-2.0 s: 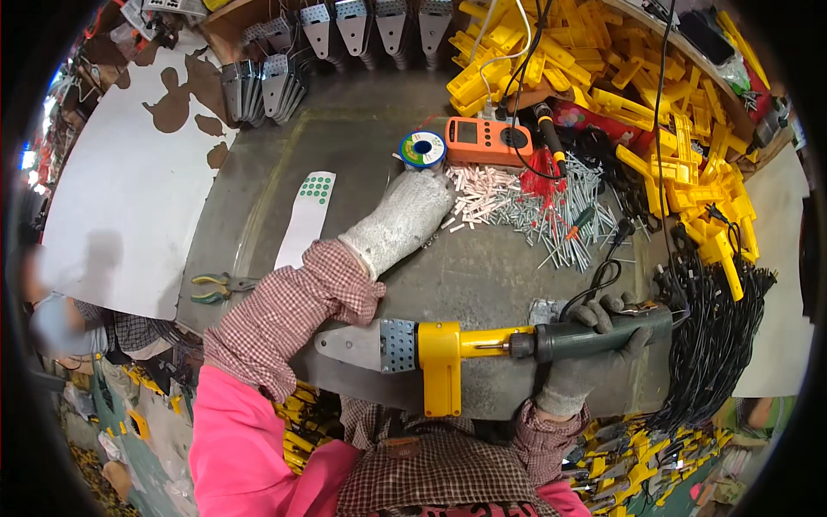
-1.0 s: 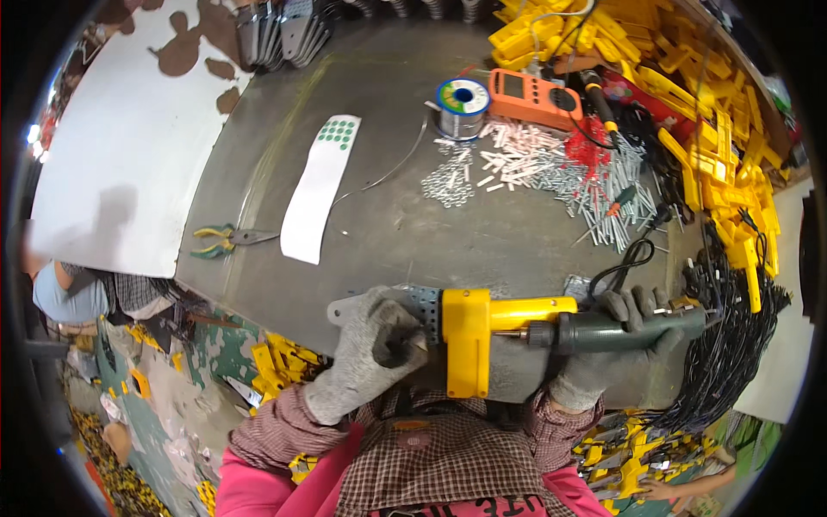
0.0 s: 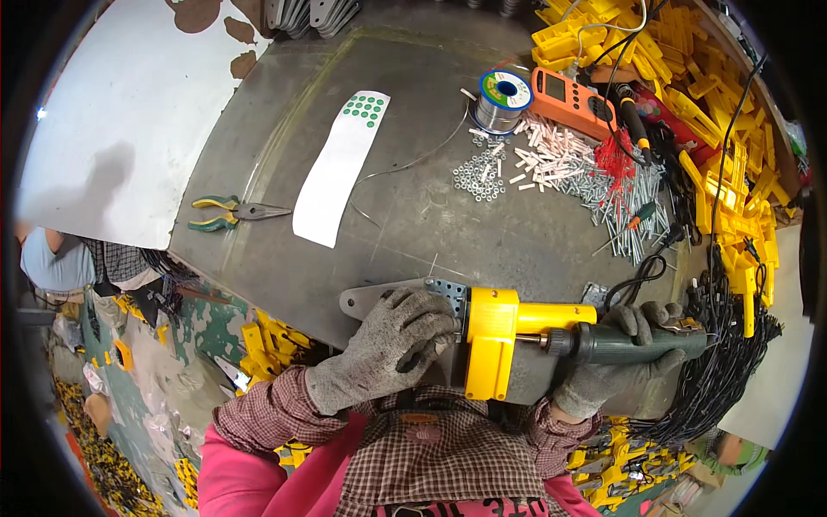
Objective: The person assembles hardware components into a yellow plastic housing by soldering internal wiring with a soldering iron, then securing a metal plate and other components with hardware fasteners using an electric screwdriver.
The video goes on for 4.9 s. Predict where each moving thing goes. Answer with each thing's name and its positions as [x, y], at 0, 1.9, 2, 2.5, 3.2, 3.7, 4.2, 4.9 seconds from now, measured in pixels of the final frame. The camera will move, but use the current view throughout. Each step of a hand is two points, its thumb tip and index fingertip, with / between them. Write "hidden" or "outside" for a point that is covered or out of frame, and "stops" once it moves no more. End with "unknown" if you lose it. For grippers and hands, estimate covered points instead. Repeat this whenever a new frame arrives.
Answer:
yellow housing assembled with metal plate: [491, 324] [490, 352] [473, 309] [474, 261] stops
dark green electric screwdriver: [623, 344] [684, 368] stops
white sheet of green stickers: [339, 168] [339, 168] [339, 168] [342, 172] [373, 177] [372, 172] [317, 162] [317, 162]
left hand: [439, 346]/[452, 327] [429, 355]/[438, 322] [416, 319]/[412, 305] [359, 156]/[339, 98] [388, 154]/[391, 142] [380, 174]/[367, 135] [375, 339]/[368, 286] [422, 346]/[434, 295]
right hand: [681, 353]/[672, 316] [682, 222]/[693, 215] [678, 152]/[692, 140] [587, 104]/[592, 100] [409, 159]/[417, 123] [412, 167]/[421, 150] [494, 194]/[501, 186] [588, 123]/[576, 102]

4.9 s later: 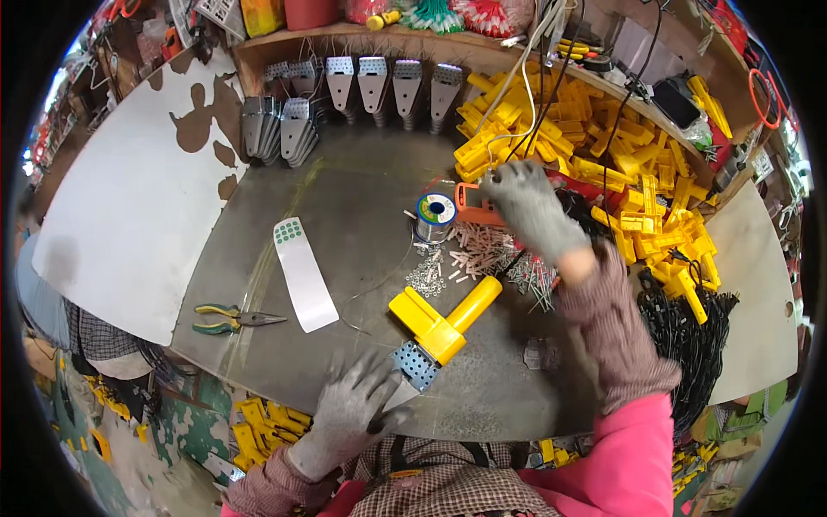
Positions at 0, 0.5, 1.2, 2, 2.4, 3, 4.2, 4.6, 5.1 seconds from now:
yellow housing assembled with metal plate: [437, 336] [442, 283] [241, 501] hidden hidden hidden hidden hidden hidden
stack of perforated metal plates: [298, 131] [298, 131] [298, 131] [294, 137] [292, 144] [300, 139] [214, 239] stops
perforated metal plate with wires: hidden hidden hidden hidden hidden hidden [171, 214] [460, 372] [443, 369]
left hand: [404, 410]/[407, 368] [475, 264]/[474, 251] [272, 507]/[269, 496] [296, 161]/[266, 148] [284, 183]/[260, 166] [310, 170]/[283, 156] [182, 244]/[170, 224] [452, 398]/[460, 362] [492, 391]/[510, 368]
right hand: [505, 216]/[493, 201] [521, 185]/[527, 174] outside unknown

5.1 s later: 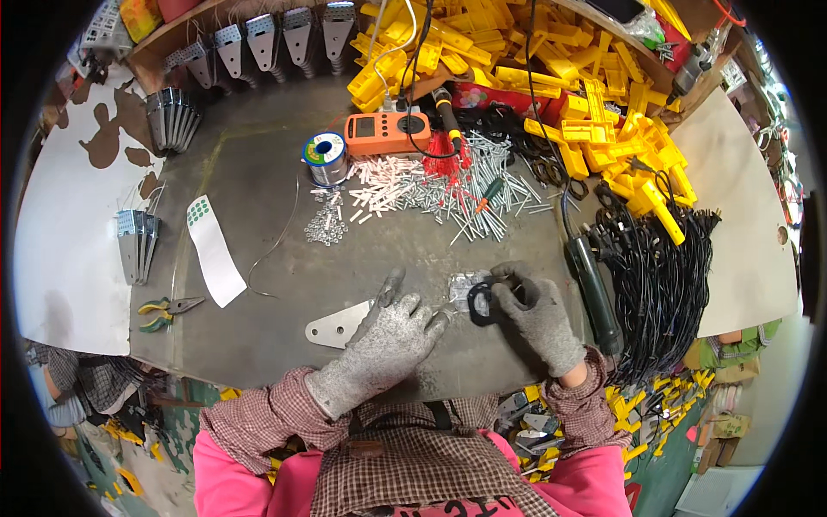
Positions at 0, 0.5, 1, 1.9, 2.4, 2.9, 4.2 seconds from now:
perforated metal plate with wires: [362, 323] [362, 321] [363, 328] [337, 330] hidden hidden hidden
black ring gasket: [483, 302] [472, 311] [420, 329] hidden hidden hidden hidden
left hand: [422, 340]/[438, 312] [441, 333]/[445, 305] [428, 346]/[419, 283] [411, 350]/[408, 307] [407, 350]/[404, 307] [408, 352]/[408, 306] [439, 303]/[446, 273]
right hand: [500, 286]/[498, 272] [488, 294]/[482, 278] [431, 320]/[435, 304] [619, 192]/[625, 192] [608, 134]/[609, 123] [681, 181]/[683, 177] [573, 204]/[572, 197]

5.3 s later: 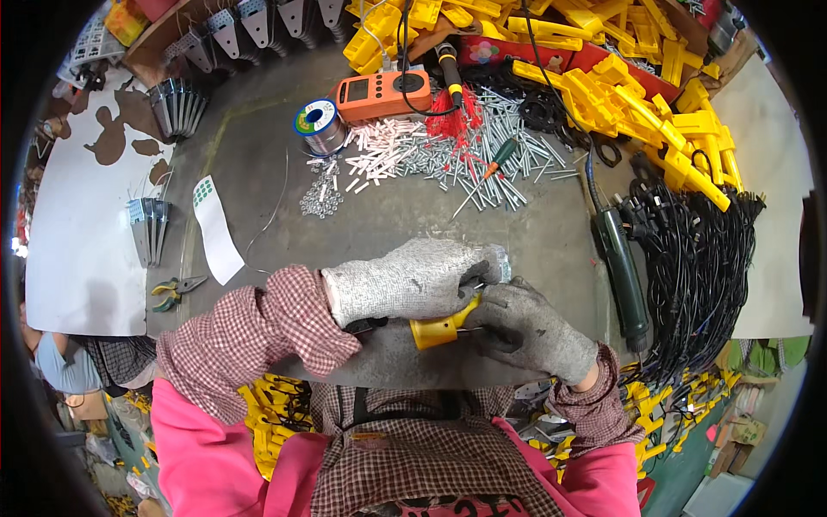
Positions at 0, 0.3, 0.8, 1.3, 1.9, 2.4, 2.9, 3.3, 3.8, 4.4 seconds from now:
dark green electric screwdriver: [622, 275] [622, 275] [622, 275] [622, 275] [622, 275] [675, 229] [559, 260] [555, 264] [553, 257] [543, 257]
perforated metal plate with wires: [366, 324] [359, 321] [336, 302] [340, 307] stops
yellow plastic housing shell: [439, 327] [444, 320] [441, 305] [414, 283] [404, 290] stops
left hand: [471, 294]/[482, 276] [442, 316]/[468, 291] [421, 333]/[438, 244] [387, 334]/[377, 271] [388, 341]/[376, 283] [391, 339]/[383, 284] [388, 340]/[378, 284] [392, 339]/[379, 282] [350, 217]/[346, 201] [360, 311]/[347, 294]
right hand: [480, 338]/[466, 322] [482, 336]/[470, 323] [481, 329]/[472, 306] [446, 314]/[451, 271] [490, 267]/[497, 229] [696, 226]/[673, 186] [627, 245]/[608, 219] [622, 250]/[604, 219] [613, 242]/[600, 194] [616, 242]/[592, 204]

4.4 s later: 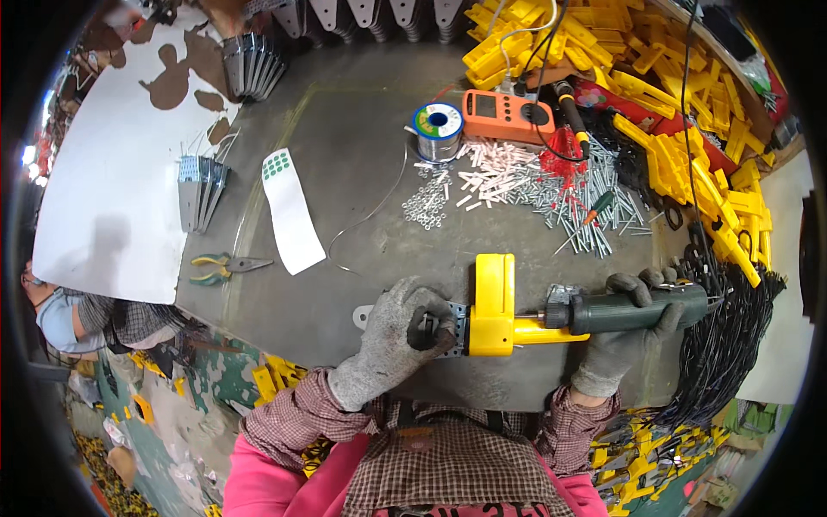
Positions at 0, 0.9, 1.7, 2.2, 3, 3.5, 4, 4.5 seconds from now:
dark green electric screwdriver: [629, 310] [630, 318] [630, 345] [622, 347] [621, 355] [664, 282] [666, 294] [666, 294]
perforated metal plate with wires: [420, 324] [418, 333] [420, 318] [421, 314] [411, 319] [430, 307] [433, 311] [438, 319]
yellow plastic housing shell: [495, 319] [500, 325] [488, 309] [495, 313] [486, 322] [512, 288] [492, 319] [488, 332]
left hand: [447, 330]/[442, 312] [449, 341]/[457, 316] [436, 220]/[428, 208] [447, 353]/[442, 340] [443, 360]/[447, 346] [445, 324]/[429, 287] [459, 198]/[465, 173] [429, 287]/[436, 286]
right hand: [682, 307]/[670, 272] [682, 314]/[668, 292] [681, 357]/[678, 313] [675, 355]/[667, 326] [677, 361]/[660, 338] [677, 290]/[687, 272] [540, 332]/[532, 296] [714, 274]/[720, 279]

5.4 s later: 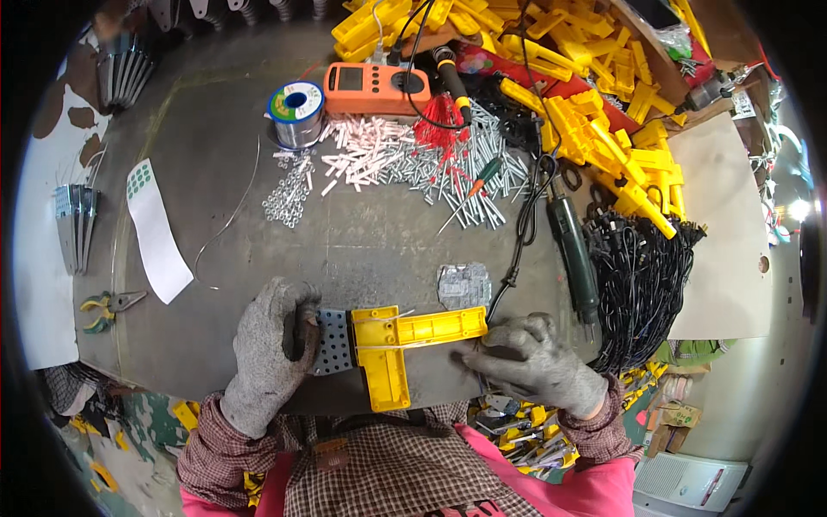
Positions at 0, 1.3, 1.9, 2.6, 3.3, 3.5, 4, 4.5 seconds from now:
black power cord: [525, 230] [531, 226] [535, 227] [543, 235] stops
small white wire sleeve: hidden [359, 252] [383, 280] [402, 281] [401, 303] [400, 306] hidden hidden
left hand: [307, 315]/[308, 300] [362, 264]/[364, 246] [372, 288]/[379, 274] [344, 219]/[339, 198] [361, 265]/[364, 250] [356, 269]/[360, 246] [368, 290]/[372, 268] [386, 300]/[397, 272]
right hand: [500, 373]/[473, 358] [407, 276]/[402, 268] [398, 291]/[393, 272] [408, 266]/[391, 251] [408, 283]/[391, 272] [404, 289]/[389, 275] [406, 289]/[391, 280] [389, 295]/[373, 263]

